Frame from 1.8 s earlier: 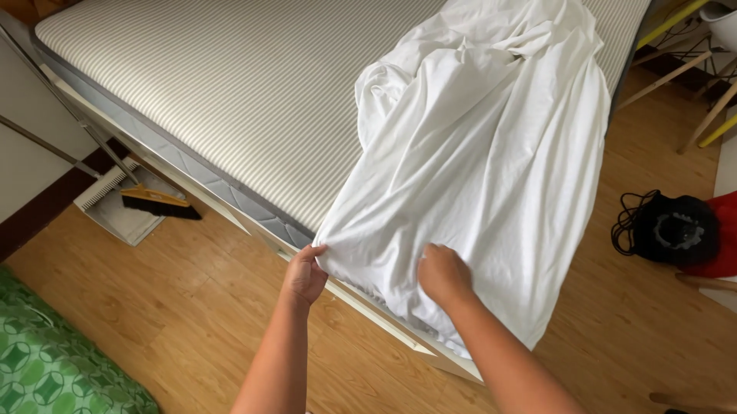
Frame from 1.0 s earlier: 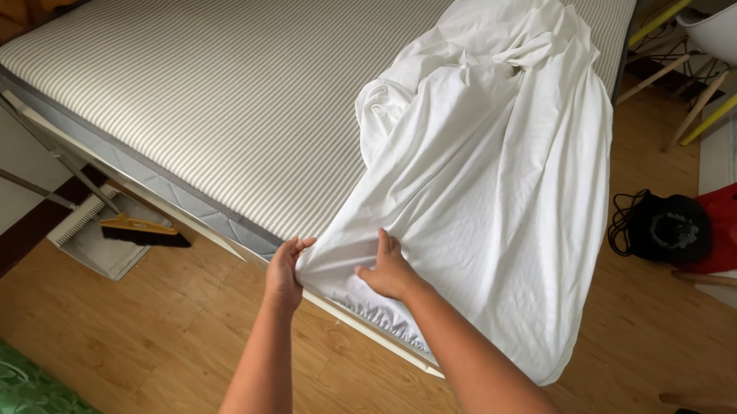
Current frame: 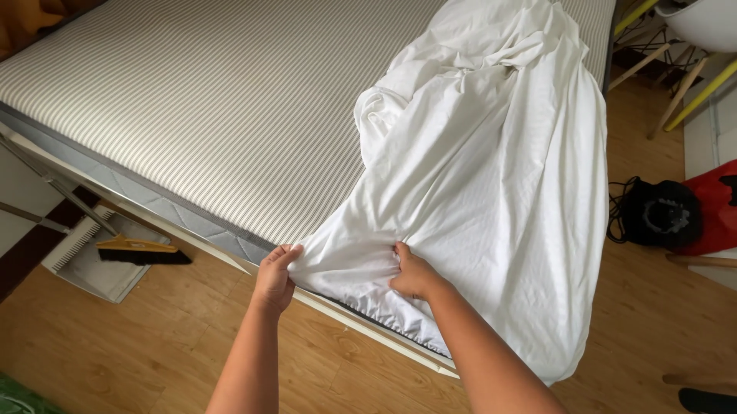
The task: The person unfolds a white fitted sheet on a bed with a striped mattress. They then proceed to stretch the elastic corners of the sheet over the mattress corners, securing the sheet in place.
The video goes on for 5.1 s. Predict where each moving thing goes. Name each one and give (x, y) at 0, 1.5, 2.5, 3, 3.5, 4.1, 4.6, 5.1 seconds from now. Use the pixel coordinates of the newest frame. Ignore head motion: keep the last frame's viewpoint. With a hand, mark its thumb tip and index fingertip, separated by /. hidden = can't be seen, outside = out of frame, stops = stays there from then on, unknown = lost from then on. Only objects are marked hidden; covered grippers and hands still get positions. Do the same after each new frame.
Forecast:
white fitted sheet: (484, 190) (469, 163) (438, 162) (444, 156) (452, 155) (449, 155) (453, 156) (422, 158)
left hand: (298, 247)/(296, 251) (270, 224)/(276, 235) (238, 231)/(240, 213) (230, 239)/(242, 213) (233, 235)/(243, 219) (232, 233)/(241, 221) (235, 237)/(244, 224) (239, 228)/(236, 213)
right hand: (391, 284)/(398, 240) (290, 217)/(291, 216) (303, 202)/(307, 205) (344, 209)/(354, 210) (356, 207)/(358, 205) (312, 228)/(303, 223) (321, 222)/(324, 228) (235, 172)/(237, 162)

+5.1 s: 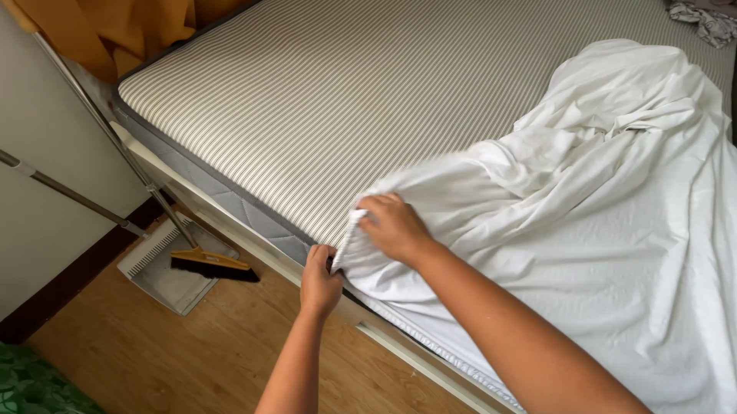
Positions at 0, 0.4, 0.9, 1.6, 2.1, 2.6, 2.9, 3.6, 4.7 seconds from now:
white fitted sheet: (587, 236) (532, 224) (492, 208) (486, 178) (501, 155) (510, 159) (491, 163) (448, 135) (413, 130)
left hand: (336, 273)/(336, 258) (310, 262)/(299, 240) (306, 261)/(273, 230) (286, 232)/(263, 204) (290, 226)/(253, 185) (269, 197)/(267, 200) (262, 195)/(266, 197) (246, 171)/(237, 183) (215, 192)/(221, 195)
right hand: (360, 221)/(359, 208) (293, 233)/(289, 208) (274, 232)/(252, 189) (304, 211)/(270, 169) (305, 199)/(286, 156) (328, 164)/(321, 151) (350, 166)/(350, 160) (264, 123)/(270, 110) (206, 94)/(214, 78)

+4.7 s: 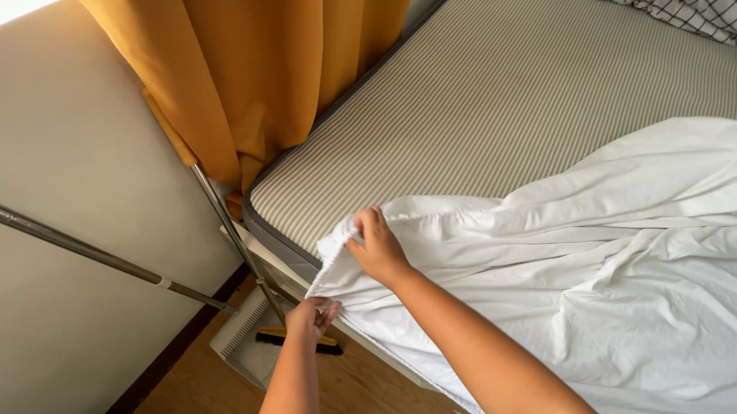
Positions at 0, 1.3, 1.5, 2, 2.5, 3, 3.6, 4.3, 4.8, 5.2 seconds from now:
white fitted sheet: (564, 276) (535, 272) (544, 262) (537, 252) (483, 235) (470, 243) (467, 239) (470, 239) (473, 237) (483, 247)
left hand: (320, 301)/(324, 302) (289, 232)/(281, 235) (287, 230)/(281, 236) (289, 237)/(293, 254) (291, 243)/(276, 210) (306, 222)/(280, 201) (302, 215)/(287, 218) (307, 215)/(289, 201) (308, 213)/(289, 195) (302, 211)/(305, 211)
right hand: (346, 241)/(355, 224) (349, 239)/(336, 219) (371, 234)/(358, 206) (355, 215)/(340, 195) (317, 200)/(300, 180) (304, 205)/(287, 187) (293, 204)/(280, 167) (305, 204)/(300, 175) (297, 198)/(303, 164) (304, 207)/(309, 172)

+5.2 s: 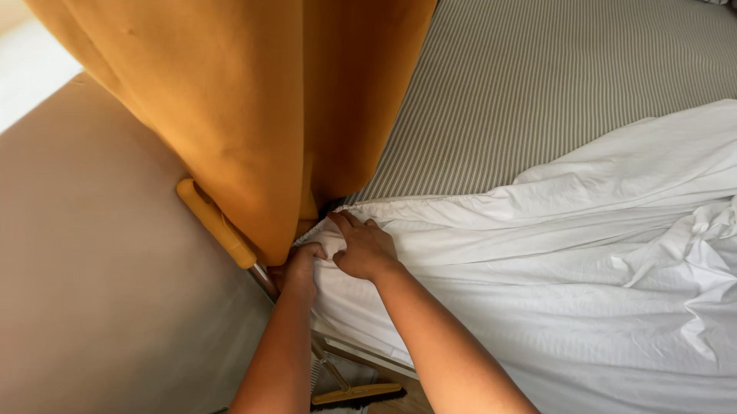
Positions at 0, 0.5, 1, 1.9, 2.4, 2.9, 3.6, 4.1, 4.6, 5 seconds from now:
white fitted sheet: (558, 265) (557, 261) (529, 255) (597, 275) (605, 310) (611, 296) (613, 286) (612, 280) (570, 286) (556, 278)
left hand: (324, 254)/(320, 248) (324, 248)/(304, 225) (320, 236)/(304, 217) (321, 241)/(298, 236) (307, 269)/(287, 261) (323, 280)/(304, 278) (350, 247)/(303, 259) (341, 258)/(325, 248) (379, 261)/(372, 207) (380, 262)/(371, 218)
right hand: (342, 258)/(335, 213) (334, 262)/(348, 201) (324, 253)/(334, 188) (388, 293)/(376, 259) (427, 294)/(424, 278) (478, 254)/(479, 238) (470, 269)/(468, 249) (472, 264)/(471, 246) (469, 257)/(468, 243) (483, 255)/(479, 243)

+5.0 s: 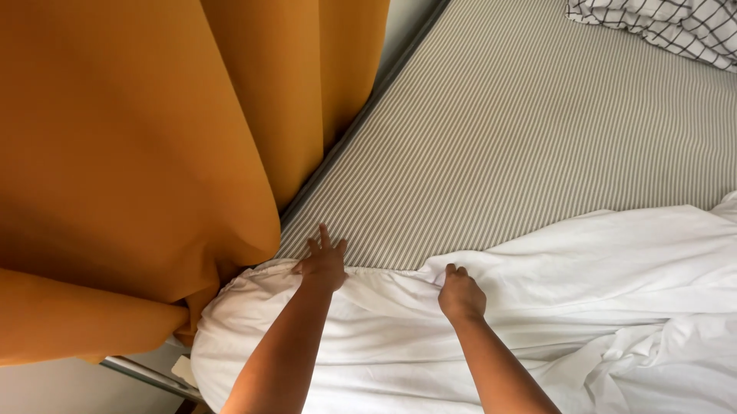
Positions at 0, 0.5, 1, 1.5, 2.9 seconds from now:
white fitted sheet: (518, 322) (486, 305) (458, 271) (453, 281) (446, 221)
left hand: (345, 281)/(343, 235) (305, 233)/(304, 224) (318, 229)/(292, 200) (302, 223)/(293, 219) (291, 220)/(266, 194)
right hand: (450, 286)/(451, 272) (452, 267)/(453, 258) (347, 187)/(345, 175) (358, 229)/(358, 204) (321, 136)/(315, 108)

